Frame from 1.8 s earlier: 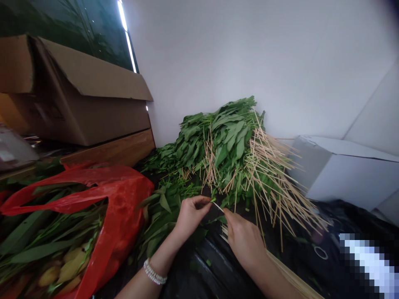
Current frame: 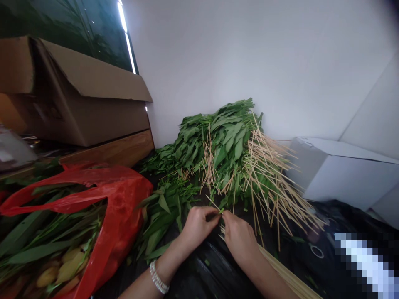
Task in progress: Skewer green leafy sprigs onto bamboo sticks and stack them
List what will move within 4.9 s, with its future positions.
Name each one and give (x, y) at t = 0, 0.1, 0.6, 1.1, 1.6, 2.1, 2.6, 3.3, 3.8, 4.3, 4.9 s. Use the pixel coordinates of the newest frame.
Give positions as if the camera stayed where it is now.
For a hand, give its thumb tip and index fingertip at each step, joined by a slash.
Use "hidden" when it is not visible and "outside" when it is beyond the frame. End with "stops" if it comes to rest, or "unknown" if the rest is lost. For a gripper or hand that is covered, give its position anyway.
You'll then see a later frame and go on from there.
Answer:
long-leafed green sprig: (163, 251) (169, 249) (194, 240) (194, 241) (195, 237) (195, 238) (195, 240) (196, 237) (196, 237) (194, 240) (193, 241)
green leafy sprig: hidden hidden hidden (209, 212) (199, 196) (198, 194) (197, 192) (198, 196) (197, 197) (201, 202) (201, 215)
left hand: (220, 217)/(225, 215) (219, 213)/(222, 213) (201, 223)/(203, 217) (213, 213)/(212, 212) (201, 195)/(197, 193) (198, 192)/(194, 193) (196, 190)/(197, 188) (202, 193)/(199, 184) (200, 194)/(198, 185) (200, 193)/(200, 187) (197, 192)/(197, 189)

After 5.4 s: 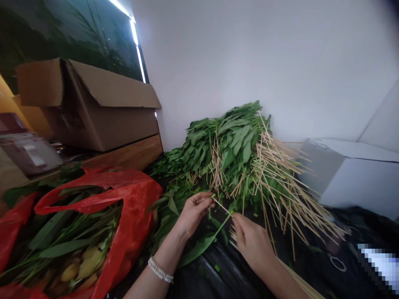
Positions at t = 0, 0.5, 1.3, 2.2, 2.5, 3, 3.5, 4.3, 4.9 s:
green leafy sprig: (214, 221) (215, 221) (211, 222) (210, 221) (209, 221) (209, 222) (210, 222) (213, 237) (215, 227)
left hand: (213, 200)/(212, 195) (212, 199)/(212, 196) (213, 200)/(214, 198) (212, 200)/(211, 197) (212, 200)/(211, 197) (213, 201)/(212, 199) (212, 199)/(212, 200) (229, 218)/(227, 217) (201, 203)/(202, 194)

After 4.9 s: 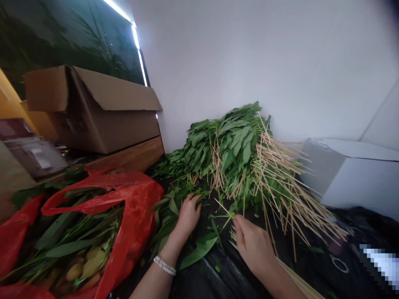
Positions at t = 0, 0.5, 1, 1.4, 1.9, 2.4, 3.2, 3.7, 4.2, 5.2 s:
bamboo skewer: (224, 208) (224, 208) (225, 209) (224, 208) (224, 209) (223, 210) (223, 210) (224, 212) (223, 213) (211, 227)
green leafy sprig: (215, 228) (214, 229) (214, 228) (214, 229) (213, 230) (213, 231) (212, 232) (213, 233) (211, 236) (208, 256)
green leafy sprig: hidden (203, 207) (207, 211) (202, 200) (206, 200) (207, 202) (206, 201) (208, 204) (209, 209) (211, 236)
left hand: (202, 204)/(203, 195) (207, 209)/(208, 203) (208, 214)/(212, 211) (210, 200)/(211, 197) (214, 200)/(213, 202) (212, 200)/(213, 202) (214, 202)/(212, 202) (216, 206)/(213, 205) (220, 212)/(220, 212) (212, 216)/(217, 205)
right hand: (238, 223)/(232, 224) (238, 223)/(232, 225) (238, 222)/(232, 222) (238, 223)/(232, 224) (237, 223)/(232, 226) (237, 224)/(231, 226) (238, 225)/(232, 227) (238, 225)/(233, 229) (236, 226)/(229, 228) (228, 238)/(227, 246)

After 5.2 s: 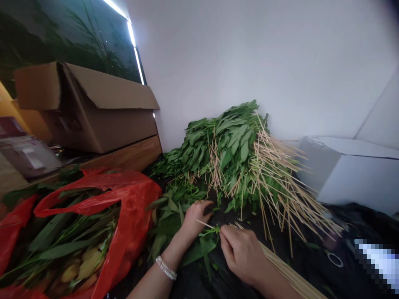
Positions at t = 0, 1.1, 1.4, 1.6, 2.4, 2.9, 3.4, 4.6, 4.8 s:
bamboo skewer: (208, 225) (221, 209) (221, 209) (221, 209) (221, 209) (219, 212) (217, 215) (219, 209) (221, 208)
short green stem piece: (209, 209) (209, 196) (211, 197) (211, 197) (212, 200) (222, 213) (220, 216) (224, 213) (225, 212)
left hand: (210, 215)/(215, 204) (210, 198)/(211, 198) (210, 199)/(212, 198) (211, 200)/(213, 199) (213, 202)/(213, 202) (222, 215)/(221, 215) (215, 203)/(220, 212) (211, 200)/(211, 197) (211, 201)/(211, 196)
right hand: (226, 236)/(225, 244) (234, 222)/(233, 229) (234, 222)/(232, 229) (234, 222)/(232, 229) (234, 223)/(232, 230) (233, 225)/(230, 231) (229, 226)/(228, 235) (232, 223)/(229, 229) (233, 222)/(231, 229)

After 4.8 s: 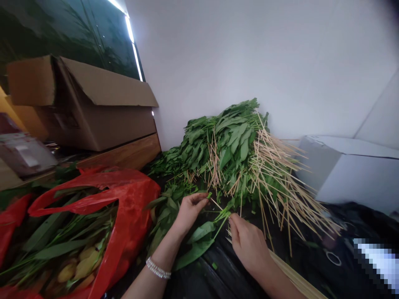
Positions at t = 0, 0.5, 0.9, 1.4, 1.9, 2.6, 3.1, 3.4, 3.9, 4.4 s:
bamboo skewer: (220, 208) (220, 208) (220, 208) (220, 209) (218, 210) (219, 210) (216, 209) (208, 222) (211, 218) (219, 209)
green leafy sprig: (203, 230) (203, 230) (203, 230) (204, 231) (202, 233) (202, 233) (201, 234) (200, 244) (200, 240) (203, 232)
short green stem piece: (209, 195) (211, 195) (211, 196) (213, 197) (210, 200) (214, 201) (219, 210) (211, 223) (215, 218) (223, 209)
short green stem piece: hidden hidden hidden hidden hidden hidden hidden hidden (209, 207) (206, 195)
left hand: (211, 200)/(210, 195) (211, 200)/(210, 197) (212, 201)/(210, 198) (214, 202)/(213, 199) (209, 199)/(210, 204) (214, 202)/(214, 207) (205, 193)/(215, 205) (212, 211)/(215, 205) (211, 210)/(214, 209) (209, 198)/(211, 197)
right hand: (232, 222)/(231, 229) (234, 222)/(231, 229) (234, 223)/(232, 230) (235, 224)/(231, 230) (233, 224)/(230, 232) (234, 225)/(231, 232) (231, 224)/(229, 232) (225, 235)/(224, 243) (227, 230)/(226, 238) (233, 222)/(232, 230)

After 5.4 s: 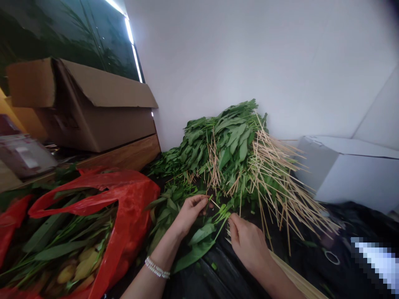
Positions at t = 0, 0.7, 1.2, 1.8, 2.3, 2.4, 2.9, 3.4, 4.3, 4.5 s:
short green stem piece: (209, 198) (208, 199) (210, 199) (209, 197) (209, 198) (209, 198) (210, 200) (219, 209) stops
left hand: (210, 198)/(213, 199) (210, 199)/(212, 202) (210, 201)/(211, 201) (210, 200)/(209, 199) (211, 201)/(210, 200) (210, 201)/(210, 200) (212, 203)/(211, 202) (217, 207)/(218, 211) (204, 198)/(206, 193) (207, 199)/(206, 194)

